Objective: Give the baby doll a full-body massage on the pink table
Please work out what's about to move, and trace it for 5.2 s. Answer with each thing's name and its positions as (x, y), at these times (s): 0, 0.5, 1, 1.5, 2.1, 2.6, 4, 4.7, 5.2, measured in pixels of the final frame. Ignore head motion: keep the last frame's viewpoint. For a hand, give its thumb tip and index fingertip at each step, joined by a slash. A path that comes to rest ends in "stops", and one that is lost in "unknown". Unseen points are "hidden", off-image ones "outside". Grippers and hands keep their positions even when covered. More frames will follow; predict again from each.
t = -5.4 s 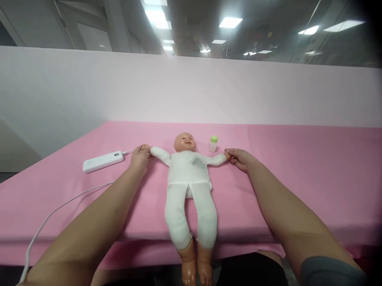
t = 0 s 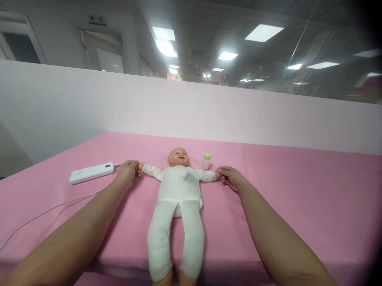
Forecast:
left hand: (139, 163)/(137, 163) (141, 167)/(140, 163) (142, 163)/(141, 164) (143, 168)/(143, 163) (143, 165)/(142, 164) (145, 168)/(143, 164) stops

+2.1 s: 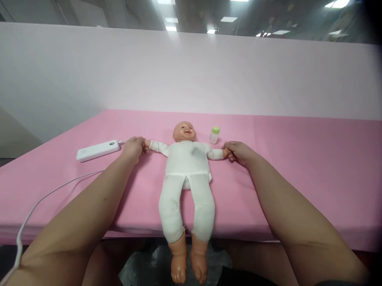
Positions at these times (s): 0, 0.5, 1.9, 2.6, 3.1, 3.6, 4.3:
left hand: (145, 141)/(144, 140) (148, 143)/(145, 139) (145, 145)/(145, 139) (145, 144)/(146, 138) (146, 141)/(147, 139) (155, 141)/(152, 142) (171, 152)/(177, 144)
right hand: (223, 144)/(224, 149) (224, 150)/(224, 148) (225, 148)/(222, 148) (224, 148)/(222, 148) (221, 145)/(225, 149) (220, 142)/(220, 144) (206, 154)/(198, 147)

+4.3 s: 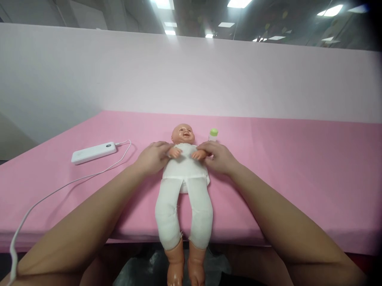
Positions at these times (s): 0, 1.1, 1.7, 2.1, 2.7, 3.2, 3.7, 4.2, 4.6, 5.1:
left hand: (169, 155)/(175, 147) (156, 143)/(153, 141) (174, 158)/(178, 152) (155, 142)/(153, 141) (160, 144)/(157, 138) (173, 157)/(177, 151) (151, 144)/(146, 141) (163, 143)/(162, 139) (170, 157)/(177, 150) (154, 143)/(150, 142)
right hand: (204, 157)/(196, 150) (216, 143)/(224, 135) (201, 160)/(192, 157) (220, 141)/(227, 135) (209, 147)/(213, 136) (200, 159)/(193, 153) (219, 146)/(222, 142) (207, 149)/(207, 134) (197, 161)/(189, 157) (218, 143)/(220, 139)

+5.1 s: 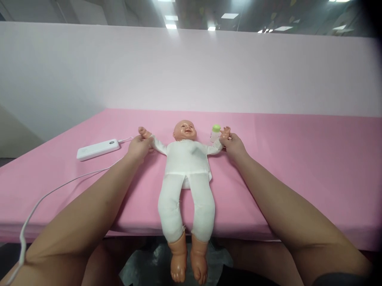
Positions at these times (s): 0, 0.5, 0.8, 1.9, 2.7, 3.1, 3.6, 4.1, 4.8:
left hand: (156, 139)/(152, 138) (153, 141)/(149, 138) (170, 145)/(170, 140) (153, 141)/(150, 139) (173, 155)/(181, 147) (164, 141)/(163, 137) (153, 142)/(149, 139) (175, 154)/(178, 147) (154, 139)/(152, 137)
right hand: (220, 139)/(222, 134) (221, 140)/(226, 136) (209, 147)/(209, 139) (222, 144)/(226, 141) (198, 159)/(193, 156) (215, 139)/(217, 132) (222, 144)/(228, 139) (200, 159)/(196, 154) (221, 135)/(223, 132)

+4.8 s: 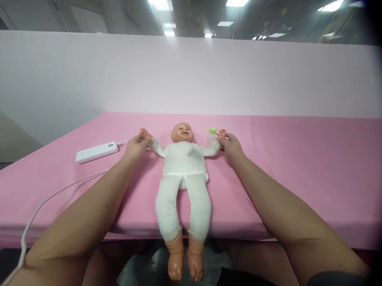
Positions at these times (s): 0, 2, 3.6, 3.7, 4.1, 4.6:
left hand: (153, 141)/(150, 140) (178, 262)/(174, 234) unknown
right hand: (217, 137)/(219, 134) (217, 142)/(219, 140) (218, 145)/(221, 145) (218, 144)/(220, 141) (193, 155)/(189, 150) (198, 152)/(194, 143)

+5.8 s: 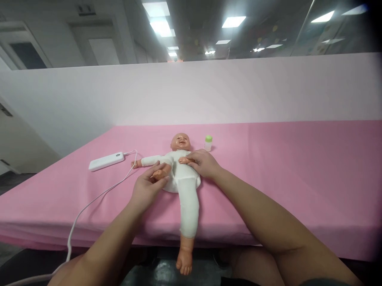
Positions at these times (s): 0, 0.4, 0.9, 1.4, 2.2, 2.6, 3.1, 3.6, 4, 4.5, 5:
left hand: (168, 176)/(163, 164) (163, 184)/(156, 171) (148, 241)/(146, 222) (164, 198)/(160, 182) (159, 226)/(156, 205) unknown
right hand: (189, 162)/(185, 161) (195, 158)/(191, 149) (215, 150)/(220, 149) (195, 157)/(195, 150) (210, 146)/(213, 138) (213, 149)/(216, 144) (190, 159)/(189, 157) (195, 158)/(193, 152) (213, 147)/(216, 142) (206, 150)/(209, 142) (187, 164)/(184, 160)

